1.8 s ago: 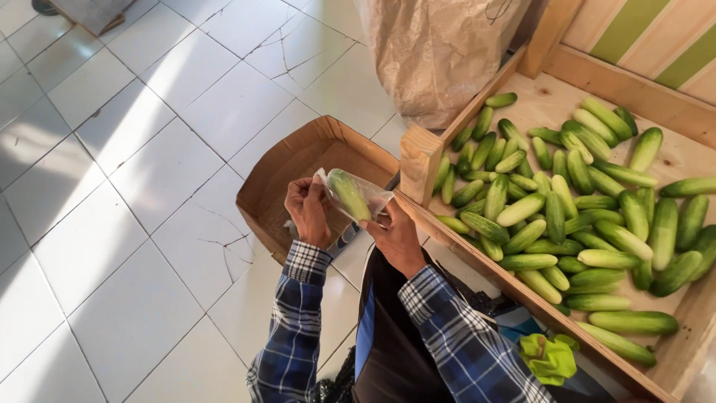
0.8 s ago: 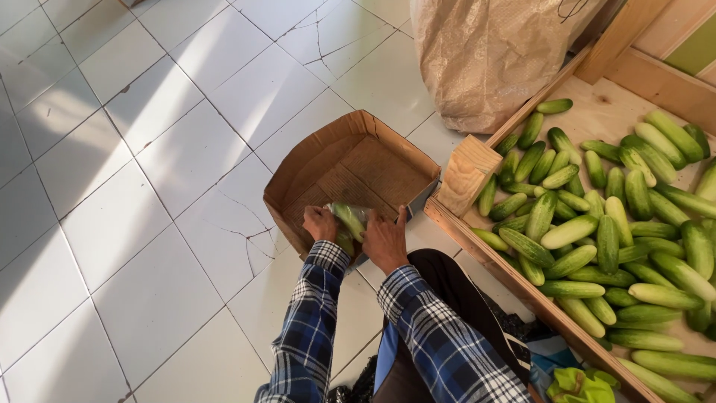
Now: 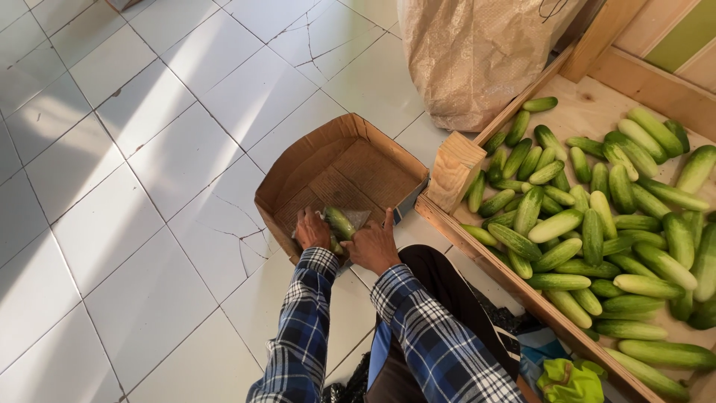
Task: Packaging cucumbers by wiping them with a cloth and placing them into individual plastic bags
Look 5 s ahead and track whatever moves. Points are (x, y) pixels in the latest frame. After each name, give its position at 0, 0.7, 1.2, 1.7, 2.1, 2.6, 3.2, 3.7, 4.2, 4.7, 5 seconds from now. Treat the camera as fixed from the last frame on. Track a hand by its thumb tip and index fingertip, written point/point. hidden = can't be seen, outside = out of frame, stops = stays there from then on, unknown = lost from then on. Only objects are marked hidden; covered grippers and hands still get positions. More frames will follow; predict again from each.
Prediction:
cucumber wrapped in clear plastic: (339, 223) (356, 231) stops
green cucumber: (592, 236) (592, 236) (592, 236) (592, 236) (592, 236) (600, 255) (600, 280) (595, 296) (625, 313) (653, 371) (649, 339)
lime green wiping cloth: (572, 382) (572, 382) (572, 382) (572, 382) (572, 382) (572, 382) (570, 381) (569, 380) (645, 380) outside (663, 395)
left hand: (318, 217)/(312, 216) (336, 194)/(336, 193) (424, 208)/(423, 206) (561, 261)/(588, 252) (560, 263)/(590, 248) (585, 280)/(610, 255) (594, 280)/(587, 250) (579, 278)/(593, 262) (600, 301)/(607, 289) (648, 341)/(665, 327) (622, 326)/(631, 315)
right hand: (342, 243)/(357, 247) (361, 213)/(371, 200) (435, 231)/(433, 216) (589, 260)/(608, 251) (574, 263)/(591, 236) (588, 268)/(597, 252) (553, 363)/(575, 376) (574, 374)/(570, 361) outside/(623, 374) (711, 401)/outside (624, 401)/(639, 384)

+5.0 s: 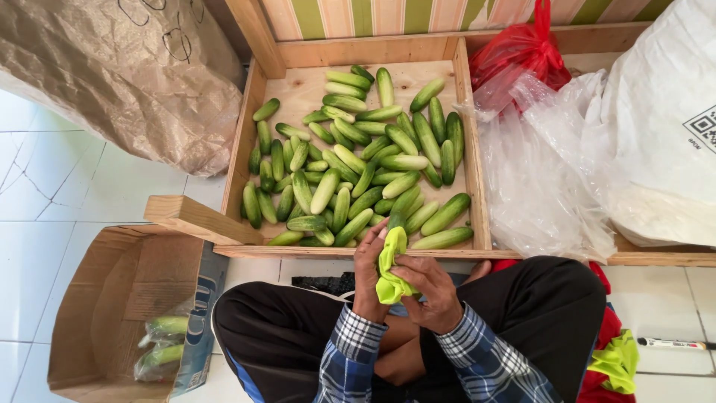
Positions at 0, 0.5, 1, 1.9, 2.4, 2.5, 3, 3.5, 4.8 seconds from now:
green cucumber: (396, 229) (394, 225) (402, 258) (400, 225) (394, 231) (401, 225) (402, 224) (399, 244) (401, 234)
lime green wiping cloth: (393, 269) (398, 264) (425, 237) (399, 260) (405, 256) (397, 256) (398, 255) (421, 246) (399, 279)
left hand: (384, 233)/(389, 219) (377, 227)/(390, 216) (393, 231)/(407, 226) (381, 228)/(389, 221) (381, 223)/(389, 214) (384, 228)/(394, 224) (385, 224)/(400, 218) (390, 221)/(400, 214) (391, 216)/(395, 204)
right hand: (393, 288)/(392, 269) (408, 287)/(399, 267) (430, 240)/(432, 227) (401, 278)/(399, 260) (406, 271)/(403, 255) (396, 277)/(394, 261) (404, 268)/(397, 253) (417, 240)/(418, 229) (425, 244)/(422, 230)

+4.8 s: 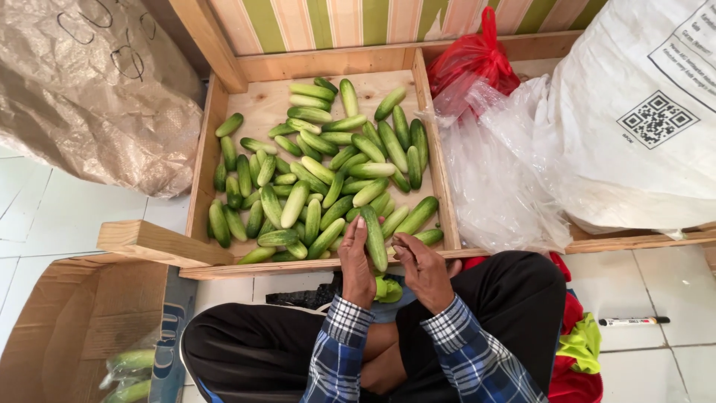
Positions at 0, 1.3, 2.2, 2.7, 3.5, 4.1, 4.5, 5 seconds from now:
green cucumber: (374, 238) (431, 215) (358, 211) (371, 215) (380, 208) (409, 176) (380, 187) (375, 186)
small clear plastic bag: hidden (504, 146) (373, 180) (375, 190) (321, 185) (355, 192) (355, 202) (348, 207)
left hand: (363, 221)/(366, 210) (433, 194)/(435, 182) (338, 182)/(348, 172) (352, 193)/(355, 180) (305, 187)/(301, 173) (338, 187)/(341, 184) (349, 191)/(349, 193) (340, 210)/(345, 197)
right hand: (398, 247)/(394, 233) (504, 171)/(502, 161) (444, 183)/(439, 175) (371, 226)/(382, 208) (377, 231)/(375, 198) (391, 184)/(395, 169) (364, 201)/(368, 189) (365, 200)/(367, 192)

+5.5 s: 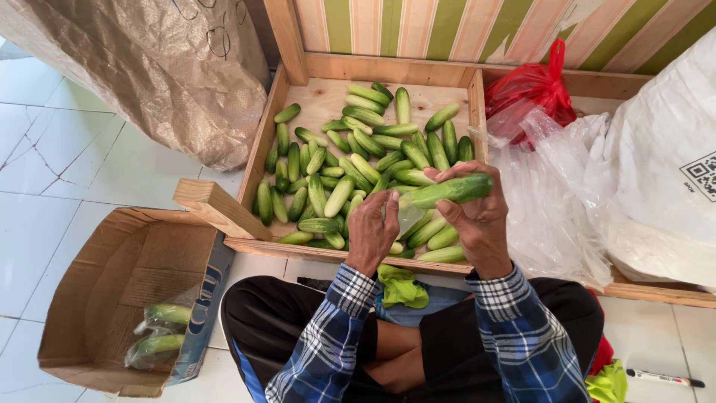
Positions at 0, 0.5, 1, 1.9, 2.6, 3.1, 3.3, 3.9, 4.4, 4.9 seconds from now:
green cucumber: (447, 191) (424, 200) (415, 218) (416, 230) (414, 230) (415, 230) (412, 224) (405, 242) (422, 237) hidden
small clear plastic bag: (409, 217) (408, 224) (416, 216) (419, 217) (420, 218) (421, 215) (416, 216) (408, 232) (427, 227) (432, 219)
left hand: (393, 194)/(398, 196) (402, 186)/(414, 192) (404, 181)/(419, 201) (410, 197)/(407, 195) (412, 202)/(411, 199) (420, 193)/(412, 193) (420, 190)/(412, 191) (426, 211)/(412, 198) (431, 213)/(432, 211) (436, 216)/(439, 210)
right hand: (433, 200)/(457, 166) (405, 215)/(419, 190) (412, 220)/(411, 206) (440, 198)/(441, 183) (441, 197)/(449, 190) (433, 196)/(437, 191) (424, 207)/(430, 202) (421, 217)/(427, 211) (437, 208)/(444, 208) (439, 219)/(442, 212)

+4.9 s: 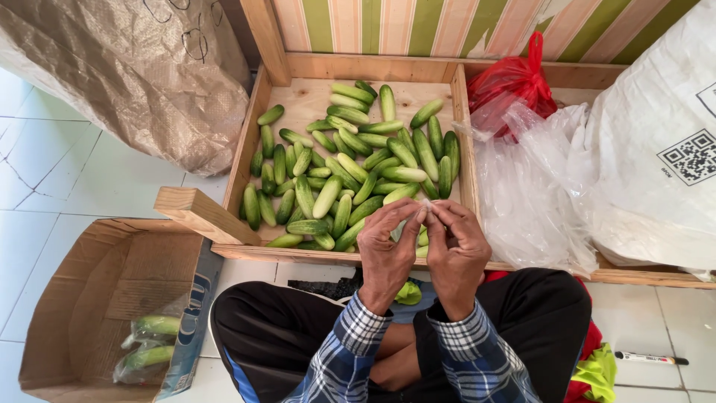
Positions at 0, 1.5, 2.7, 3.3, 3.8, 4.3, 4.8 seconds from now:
green cucumber: hidden (412, 243) (399, 270) (391, 268) (393, 267) (397, 231) (399, 198)
small clear plastic bag: (422, 213) (414, 235) (403, 252) (397, 252) (397, 254) (400, 225) (402, 198)
left hand: (425, 210)/(428, 203) (425, 218)/(417, 198) (420, 209)/(419, 203) (425, 206)/(422, 207) (425, 211)/(420, 212) (403, 194)/(410, 188) (388, 200)/(418, 209)
right hand: (429, 212)/(431, 205) (424, 215)/(423, 210) (424, 212)/(427, 202) (429, 209)/(432, 197) (429, 214)/(428, 199) (416, 207)/(419, 197) (411, 195)/(413, 189)

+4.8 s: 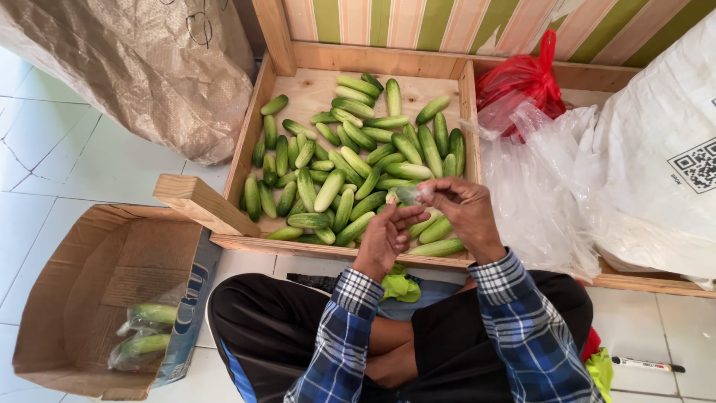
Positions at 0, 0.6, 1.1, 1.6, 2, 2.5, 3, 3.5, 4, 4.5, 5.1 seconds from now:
green cucumber: (405, 196) (396, 233) (399, 240) (400, 243) (402, 241) (396, 236) (395, 221) (394, 242) (394, 244) (402, 250) (400, 252)
small clear plastic bag: (408, 196) (397, 237) (398, 244) (398, 247) (400, 244) (392, 240) (396, 221) (395, 238) (396, 246) stops
left hand: (393, 197)/(423, 208) (393, 236)/(404, 232) (390, 261)/(388, 263) (391, 263)/(387, 268) (393, 255)/(390, 267) (389, 246)/(389, 242) (392, 238)/(396, 240) (379, 233)/(389, 230) (382, 231)/(384, 221) (393, 233)/(397, 229) (389, 239)/(393, 234)
right hand: (418, 193)/(421, 187) (408, 255)/(407, 251) (402, 284)/(401, 280) (401, 281)/(399, 278) (401, 273)/(399, 271) (397, 265)/(397, 262) (404, 247)/(397, 245) (394, 234)/(391, 235) (398, 224)/(396, 221) (397, 227)/(401, 225) (393, 232)/(395, 228)

